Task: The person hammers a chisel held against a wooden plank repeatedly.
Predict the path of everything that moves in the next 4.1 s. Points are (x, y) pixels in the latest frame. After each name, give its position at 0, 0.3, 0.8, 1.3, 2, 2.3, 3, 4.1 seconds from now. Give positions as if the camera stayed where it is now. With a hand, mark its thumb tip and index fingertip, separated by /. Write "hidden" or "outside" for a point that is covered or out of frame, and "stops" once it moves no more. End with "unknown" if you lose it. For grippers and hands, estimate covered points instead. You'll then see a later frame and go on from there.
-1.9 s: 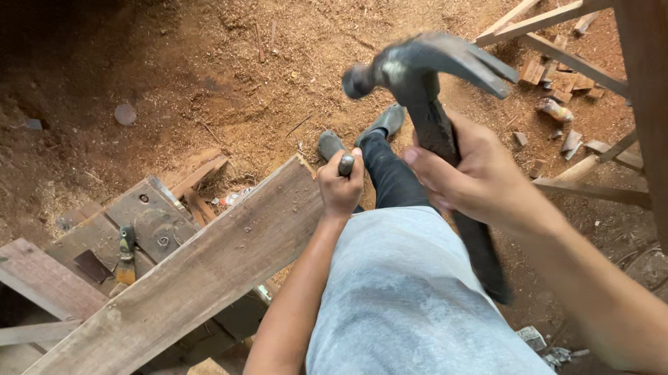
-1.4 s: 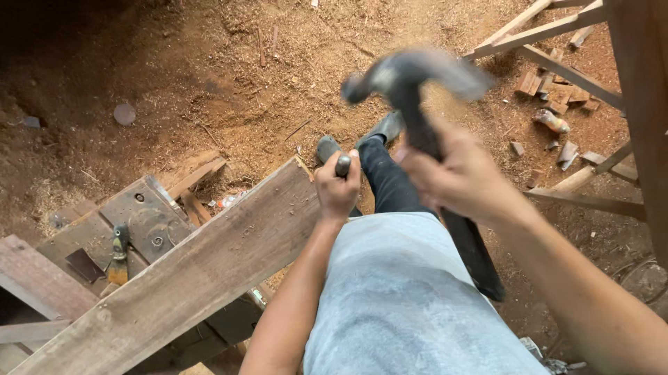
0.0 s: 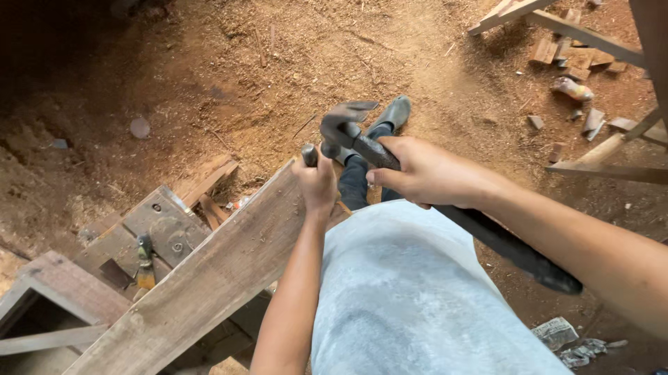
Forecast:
claw hammer with black handle: (384, 158) (369, 145) (366, 149) (357, 156) (348, 151) (416, 128) (510, 53) (502, 47)
metal chisel: (310, 159) (317, 160) (308, 159) (302, 167) (305, 159) (327, 178) (353, 114) (382, 126)
left hand: (324, 147)/(328, 163) (328, 144)/(330, 162) (325, 144)/(329, 159) (316, 144)/(322, 163) (316, 144)/(324, 157) (343, 154)/(344, 176) (377, 94)/(361, 110) (377, 96)/(381, 108)
right hand: (359, 178)/(372, 176) (356, 161)/(368, 158) (345, 166)/(360, 162) (349, 166)/(354, 163) (331, 174)/(337, 175) (413, 158)/(425, 153) (503, 80)/(508, 79) (469, 74)/(482, 78)

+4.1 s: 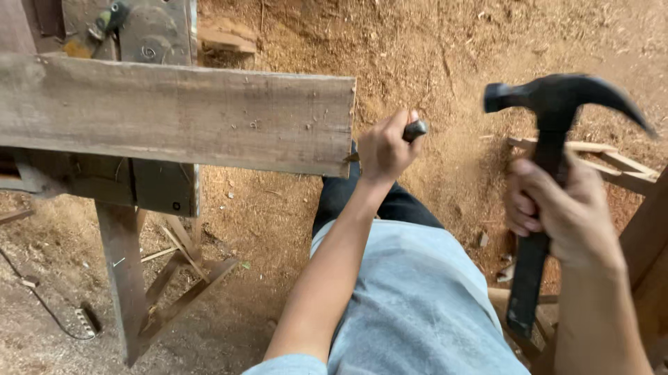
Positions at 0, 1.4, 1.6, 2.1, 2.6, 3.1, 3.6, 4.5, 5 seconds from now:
claw hammer with black handle: (548, 165) (525, 191) (567, 169) (500, 174) (485, 182) (504, 202) (433, 213) (450, 166) (416, 177)
metal chisel: (397, 139) (401, 139) (399, 144) (401, 141) (394, 141) (393, 135) (381, 135) (369, 127) (370, 137)
left hand: (418, 113)/(410, 126) (418, 113)/(410, 129) (422, 115)/(412, 133) (423, 117)/(412, 137) (416, 117)/(407, 135) (404, 137)/(401, 137) (407, 143)/(391, 146) (388, 128)/(377, 140) (389, 137)/(372, 146)
right hand: (506, 159)/(509, 173) (498, 194)/(503, 202) (531, 180)/(529, 183) (484, 182)/(485, 186) (470, 185)/(474, 189) (472, 204)/(478, 213) (398, 203)/(406, 210) (406, 158)/(418, 163) (376, 165)/(389, 174)

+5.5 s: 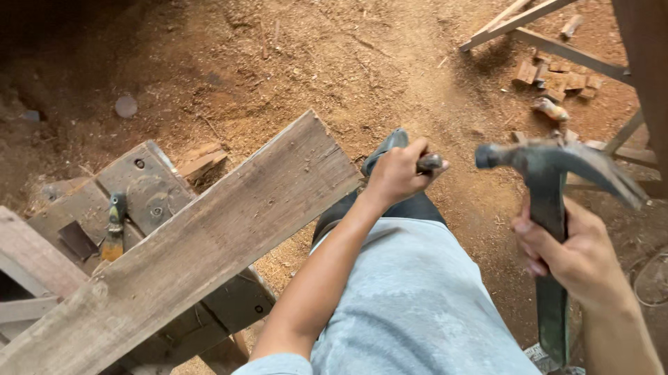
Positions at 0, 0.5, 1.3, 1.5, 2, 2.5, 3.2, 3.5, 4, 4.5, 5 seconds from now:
claw hammer with black handle: (548, 217) (555, 245) (536, 219) (511, 200) (535, 222) (556, 222) (563, 232) (549, 230) (566, 217) (513, 188) (556, 196)
metal chisel: (411, 169) (438, 178) (440, 175) (439, 173) (446, 172) (448, 172) (449, 167) (456, 172) (451, 168) (446, 162) (444, 159)
left hand: (449, 165)/(424, 161) (465, 179)/(451, 175) (461, 167)/(455, 172) (466, 169)/(461, 172) (470, 167)/(460, 170) (466, 167)/(456, 170) (471, 162)/(458, 168) (473, 168)/(463, 167) (472, 163)/(461, 166) (465, 164)/(456, 163) (463, 160)/(455, 158)
right hand: (518, 222)/(521, 222) (536, 262)/(534, 259) (510, 225)/(511, 233) (490, 214)/(498, 225) (520, 236)/(527, 238) (514, 223)/(511, 214) (514, 222)/(508, 220) (508, 226)/(513, 228) (527, 214)/(533, 228) (503, 209)/(508, 214) (519, 198)/(523, 206)

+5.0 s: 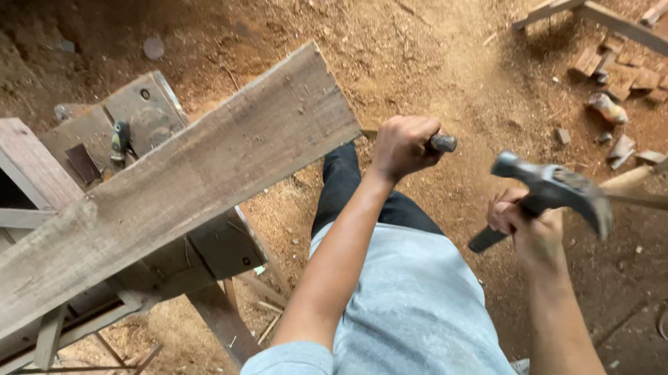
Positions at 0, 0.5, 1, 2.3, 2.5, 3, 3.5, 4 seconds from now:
claw hammer with black handle: (533, 203) (516, 213) (484, 238) (477, 245) (456, 219) (468, 219) (472, 234) (459, 241)
metal chisel: (420, 141) (399, 150) (384, 159) (382, 160) (379, 159) (381, 153) (383, 155) (359, 163)
left hand: (441, 146)/(430, 142) (423, 145)/(408, 150) (406, 160)/(397, 156) (405, 160)/(397, 157) (402, 159)/(393, 157) (408, 153)/(395, 149) (404, 158)/(388, 157) (382, 159)/(371, 157)
right hand: (492, 198)/(495, 207) (488, 224)/(490, 234) (447, 239)/(450, 258) (439, 234)/(441, 246) (437, 225)/(437, 241) (444, 227)/(446, 238) (441, 245)/(442, 243) (421, 233)/(426, 233)

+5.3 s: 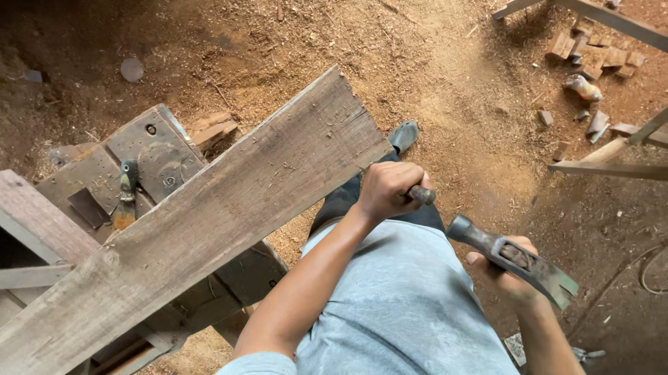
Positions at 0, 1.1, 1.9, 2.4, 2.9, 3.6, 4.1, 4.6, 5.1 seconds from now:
claw hammer with black handle: (507, 262) (495, 229) (504, 181) (564, 194) (541, 189) (584, 185) (597, 199) (568, 180) (563, 182)
metal chisel: (405, 189) (415, 191) (415, 154) (415, 151) (433, 159) (469, 154) (459, 148) (467, 149) (471, 162)
left hand: (426, 182)/(413, 187) (439, 179)/(426, 183) (444, 143)/(434, 144) (438, 143)/(428, 149) (475, 160)/(447, 139) (510, 137)/(478, 140) (503, 132)/(477, 143) (509, 137)/(478, 146) (500, 133)/(485, 148)
right hand: (471, 257)/(484, 267) (470, 237)/(481, 238) (496, 200)/(498, 197) (522, 204)/(533, 205) (516, 203)/(521, 204) (556, 196)/(558, 202) (566, 212)/(564, 209) (547, 197)/(540, 202) (541, 193)/(545, 199)

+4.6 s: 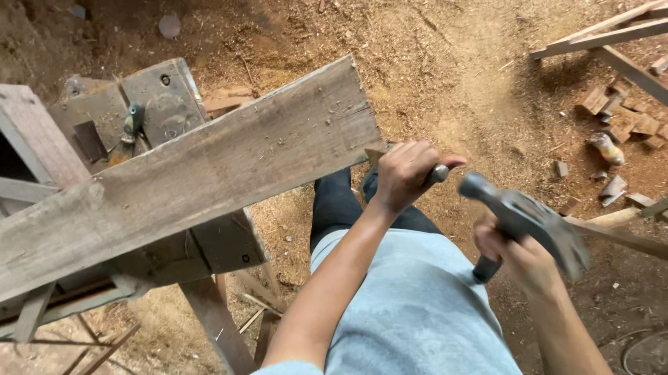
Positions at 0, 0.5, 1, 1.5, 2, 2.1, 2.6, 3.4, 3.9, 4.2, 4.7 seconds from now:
claw hammer with black handle: (514, 225) (514, 226) (566, 246) (504, 210) (527, 235) (545, 240) (531, 215) (487, 197) (517, 219) (473, 181) (472, 201)
metal chisel: (420, 168) (420, 181) (424, 169) (420, 169) (425, 179) (421, 165) (420, 169) (405, 167) (408, 169) (388, 152) (382, 170)
left hand: (462, 165)/(431, 168) (455, 160)/(437, 171) (465, 164)/(441, 174) (452, 159)/(451, 158) (453, 164)/(449, 157) (452, 161)/(444, 160) (447, 164)/(440, 158) (436, 168)/(435, 163) (442, 154)/(435, 143) (425, 150)/(424, 148) (414, 158)/(409, 157)
right hand: (488, 237)/(483, 240) (489, 232)/(493, 239) (507, 232)/(510, 236) (496, 226)/(499, 231) (501, 230)/(506, 230) (505, 239)/(511, 239) (517, 215)/(513, 232) (493, 224)/(471, 226) (506, 224)/(506, 234) (469, 204)/(469, 210) (460, 224)/(465, 228)

